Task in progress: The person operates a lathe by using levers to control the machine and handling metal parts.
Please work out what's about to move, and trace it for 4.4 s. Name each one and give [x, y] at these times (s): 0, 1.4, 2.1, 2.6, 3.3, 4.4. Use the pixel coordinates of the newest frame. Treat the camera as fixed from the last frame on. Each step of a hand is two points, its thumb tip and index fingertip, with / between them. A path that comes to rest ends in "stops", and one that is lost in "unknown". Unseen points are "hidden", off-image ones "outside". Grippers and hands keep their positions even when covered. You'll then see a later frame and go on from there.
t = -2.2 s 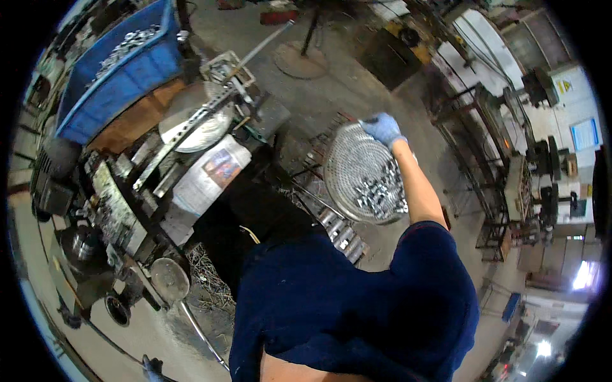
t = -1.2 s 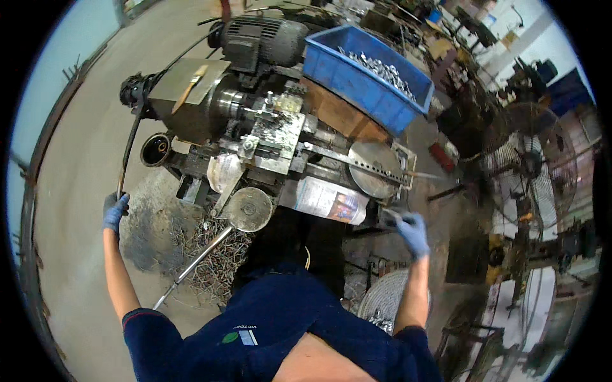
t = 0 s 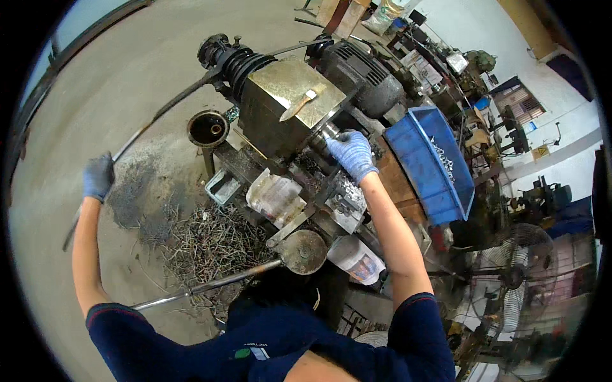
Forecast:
long dark clamping lever: [139, 134] [169, 130] [169, 130] [169, 130] [169, 130] [173, 144]
steel lever with small round disc: [229, 279] [229, 279] [231, 260] [230, 271] stops
steel lever with large round disc: hidden [428, 267] [402, 305] [425, 274] [438, 267] [438, 267]
metal lathe tool carriage: [344, 199] [324, 177] [337, 178] [331, 182] [351, 192] [351, 192]
small shiny metal fitting: [334, 139] [340, 151] [340, 151] [340, 151] [340, 151] [328, 143]
left hand: [108, 166]/[107, 162] [224, 246]/[224, 234] [222, 267]/[217, 259] [231, 255]/[224, 252] [223, 185]/[214, 177] [147, 185]/[138, 181]
right hand: [325, 135]/[334, 138] [425, 272]/[435, 266] [398, 316]/[399, 322] [432, 277]/[439, 278] [398, 295]/[404, 296] [317, 158]/[327, 151]

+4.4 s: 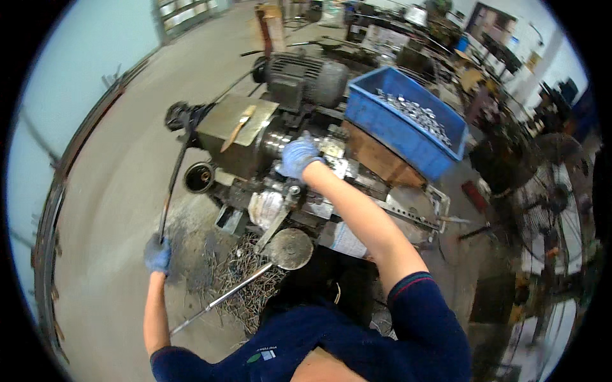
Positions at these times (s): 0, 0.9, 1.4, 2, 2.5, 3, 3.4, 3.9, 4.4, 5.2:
long dark clamping lever: [168, 201] [152, 200] [162, 185] [158, 198] [160, 204] [165, 201] [164, 204] [167, 204] [166, 203] [150, 188]
small shiny metal fitting: hidden hidden hidden hidden [465, 297] [299, 154] [295, 151] [299, 147] stops
left hand: [166, 238]/[159, 238] [149, 221]/[147, 224] [159, 214]/[157, 216] [156, 221]/[153, 226] [160, 227]/[159, 230] [160, 245]/[155, 243] [160, 246]/[154, 244] [162, 244]/[156, 243] [161, 244]/[156, 243] [130, 221]/[129, 216]
right hand: [281, 167]/[291, 157] [457, 255]/[459, 256] [434, 357]/[433, 367] [431, 341]/[437, 349] [467, 299]/[462, 296] [286, 176]/[296, 160] [281, 165]/[295, 155] [284, 159]/[296, 151] [284, 158]/[293, 150] [279, 152]/[290, 146]

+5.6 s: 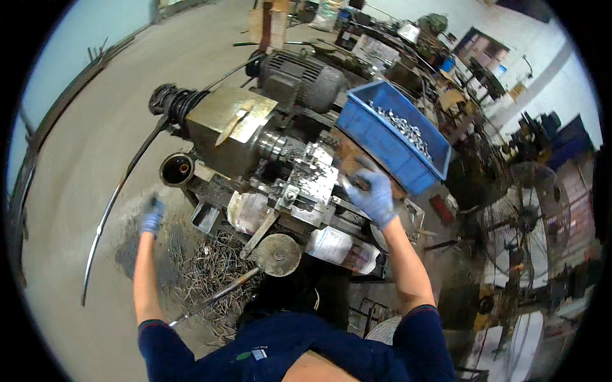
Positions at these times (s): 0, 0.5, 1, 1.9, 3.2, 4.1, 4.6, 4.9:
long dark clamping lever: [119, 187] [119, 187] [119, 187] [119, 187] [119, 187] [136, 186] [149, 183] [150, 174]
steel lever with large round disc: hidden [440, 241] [436, 258] [429, 272] [444, 243] stops
small shiny metal fitting: [289, 151] [289, 151] [289, 151] [289, 151] [289, 151] [283, 150] [316, 142] hidden
left hand: [159, 197]/[157, 198] [201, 211]/[200, 208] [227, 290]/[224, 277] [217, 288]/[216, 283] [206, 217]/[200, 213] [126, 214]/[120, 227] [143, 219]/[141, 221] [145, 208]/[143, 209]
right hand: [344, 183]/[349, 175] [426, 246]/[436, 242] [432, 261]/[440, 258] [425, 275]/[434, 274] [343, 203]/[347, 187] [282, 174]/[289, 158] [316, 148]/[330, 151] [414, 145]/[426, 132]

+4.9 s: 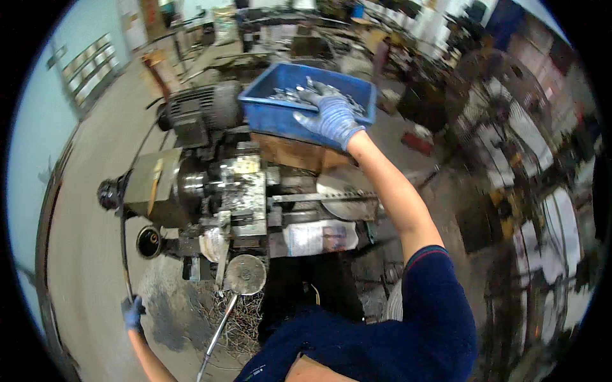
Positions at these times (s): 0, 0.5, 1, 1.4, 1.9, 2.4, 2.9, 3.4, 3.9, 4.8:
long dark clamping lever: [125, 267] [117, 258] [110, 275] [124, 274] [125, 293] [125, 293] [125, 291] [129, 291] [128, 288] [116, 276]
small shiny metal fitting: hidden hidden hidden hidden [277, 251] [245, 252] [213, 188] [214, 184] [206, 178] [214, 186]
left hand: [138, 296]/[138, 298] [132, 293]/[134, 296] [121, 298]/[122, 303] [136, 305]/[128, 303] [264, 250]/[279, 249] [242, 246]/[245, 253] [129, 311]/[127, 311] [145, 324]/[139, 324] [144, 317]/[137, 317] [190, 275]/[184, 270]
right hand: [299, 112]/[304, 92] [465, 271]/[467, 281] [441, 298]/[446, 300] [443, 289]/[451, 289] [294, 263]/[282, 259] [250, 277]/[243, 260] [210, 207]/[214, 186] [211, 203]/[216, 184] [194, 195]/[208, 183] [325, 191]/[330, 184]

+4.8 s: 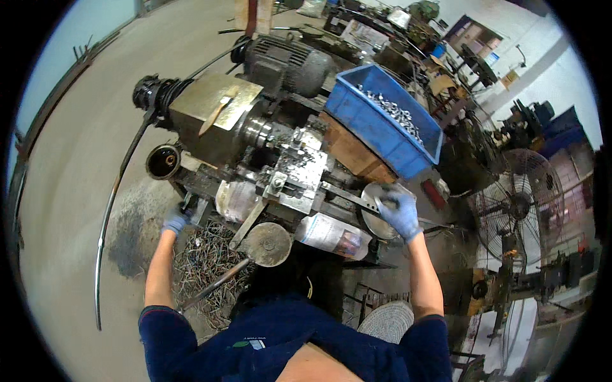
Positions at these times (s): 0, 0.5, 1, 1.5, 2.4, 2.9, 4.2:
steel lever with small round disc: [220, 282] [220, 282] [217, 279] [212, 271] [217, 282] stops
steel lever with large round disc: [435, 225] [432, 223] [424, 243] [406, 266] [429, 224] [434, 227] [434, 227]
metal lathe tool carriage: [302, 172] [302, 172] [299, 171] [283, 163] [296, 170] [301, 170] [301, 170]
left hand: [188, 210]/[184, 202] [176, 216]/[173, 209] [221, 283]/[216, 272] [213, 277]/[206, 273] [218, 269]/[216, 265] [194, 206]/[183, 207] [119, 223]/[116, 233]
right hand: [377, 202]/[383, 198] [417, 226]/[426, 217] [424, 246]/[431, 246] [404, 275]/[410, 279] [406, 228]/[421, 219] [386, 272]/[393, 272] [265, 156]/[281, 142]

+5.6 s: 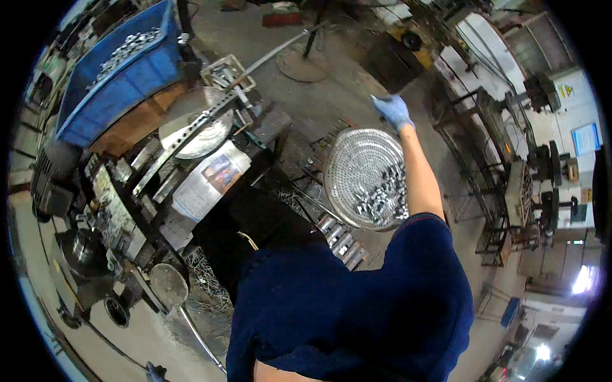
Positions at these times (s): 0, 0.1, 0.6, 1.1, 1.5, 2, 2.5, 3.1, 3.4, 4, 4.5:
long dark clamping lever: [120, 350] [117, 353] [114, 352] [122, 355] [126, 360] [129, 366] [129, 366] [135, 354] stops
small shiny metal fitting: hidden hidden hidden hidden [379, 145] [169, 240] [133, 277] [92, 225] [92, 221] [89, 232] [87, 237]
left hand: [148, 363]/[151, 362] [144, 363]/[148, 362] [143, 361]/[146, 363] [144, 365]/[148, 368] [141, 368]/[139, 368] [153, 245]/[170, 225] [133, 293]/[134, 281] [170, 371]/[174, 375] [169, 368]/[171, 372] [163, 367]/[165, 370] [165, 371]/[163, 372]
right hand: [370, 99]/[378, 107] [394, 127]/[401, 137] [382, 163]/[393, 162] [380, 155]/[392, 156] [377, 139]/[377, 145] [188, 257]/[174, 256] [156, 295]/[143, 276] [103, 241]/[97, 223] [104, 235]/[96, 217] [80, 239]/[85, 220] [74, 246]/[81, 230]

